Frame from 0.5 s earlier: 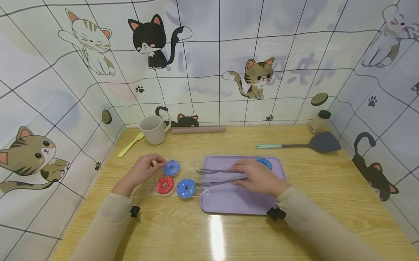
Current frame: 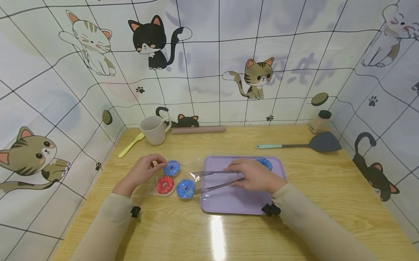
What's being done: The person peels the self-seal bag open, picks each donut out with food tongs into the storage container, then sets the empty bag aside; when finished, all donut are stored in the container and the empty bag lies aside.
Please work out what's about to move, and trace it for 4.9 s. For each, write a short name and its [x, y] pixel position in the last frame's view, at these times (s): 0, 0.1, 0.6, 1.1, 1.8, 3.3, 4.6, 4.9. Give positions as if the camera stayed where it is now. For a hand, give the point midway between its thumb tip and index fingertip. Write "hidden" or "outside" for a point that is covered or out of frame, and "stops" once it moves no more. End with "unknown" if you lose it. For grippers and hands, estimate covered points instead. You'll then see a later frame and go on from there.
metal food tongs: [219, 179] [217, 179] [213, 184] [215, 182] [211, 185] [254, 170] [248, 174] [233, 180]
blue sprinkled donut: [186, 189] [186, 189] [182, 191] [181, 191] [182, 191] [226, 167] [230, 165] [230, 165]
right hand: [230, 178] [229, 179] [222, 184] [227, 182] [221, 185] [268, 173] [259, 176] [244, 183]

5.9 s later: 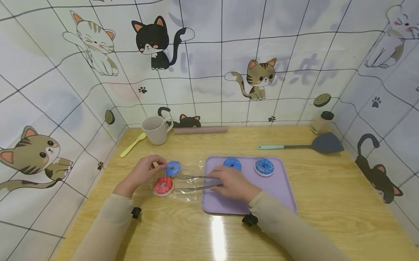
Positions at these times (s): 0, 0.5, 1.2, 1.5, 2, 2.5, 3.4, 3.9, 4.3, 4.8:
metal food tongs: [201, 183] [193, 183] [191, 184] [193, 184] [202, 184] [218, 181] [270, 188] [298, 191] [308, 193] [308, 193]
red sprinkled donut: [164, 186] [164, 186] [164, 186] [167, 186] [174, 186] [189, 181] [238, 185] [262, 187] [271, 188] [271, 189]
right hand: [210, 183] [205, 184] [203, 185] [206, 184] [215, 185] [231, 182] [285, 190] [312, 194] [323, 197] [323, 197]

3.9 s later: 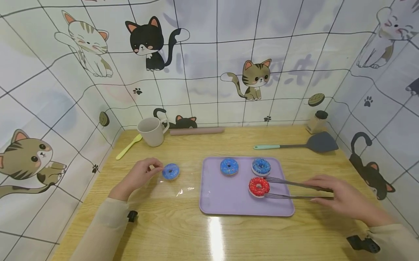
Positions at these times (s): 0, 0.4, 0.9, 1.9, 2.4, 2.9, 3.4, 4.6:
metal food tongs: [295, 190] [304, 192] [304, 192] [250, 180] [224, 177] [208, 175] [202, 174] [195, 173]
red sprinkled donut: [259, 187] [268, 188] stops
right hand: [308, 193] [319, 196] [318, 196] [261, 182] [233, 179] [218, 177] [210, 175] [206, 176]

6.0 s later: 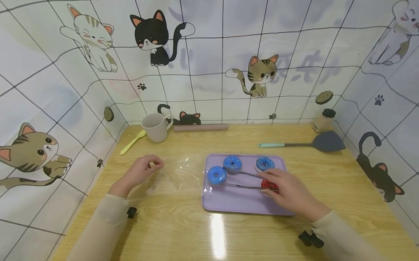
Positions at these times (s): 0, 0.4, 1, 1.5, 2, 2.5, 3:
metal food tongs: [247, 181] [258, 184] [263, 188] [287, 181] [316, 170] [320, 173] [319, 176]
blue sprinkled donut: [217, 175] [228, 180] [230, 183] stops
clear self-seal plastic bag: [180, 176] [179, 176] [178, 176] [175, 179] [174, 179] [175, 180] [175, 183]
left hand: [165, 166] [164, 166] [160, 168] [155, 171] [156, 173] [160, 174] [164, 176]
right hand: [262, 183] [273, 188] [277, 192] [295, 186] [326, 177] [331, 182] [331, 184]

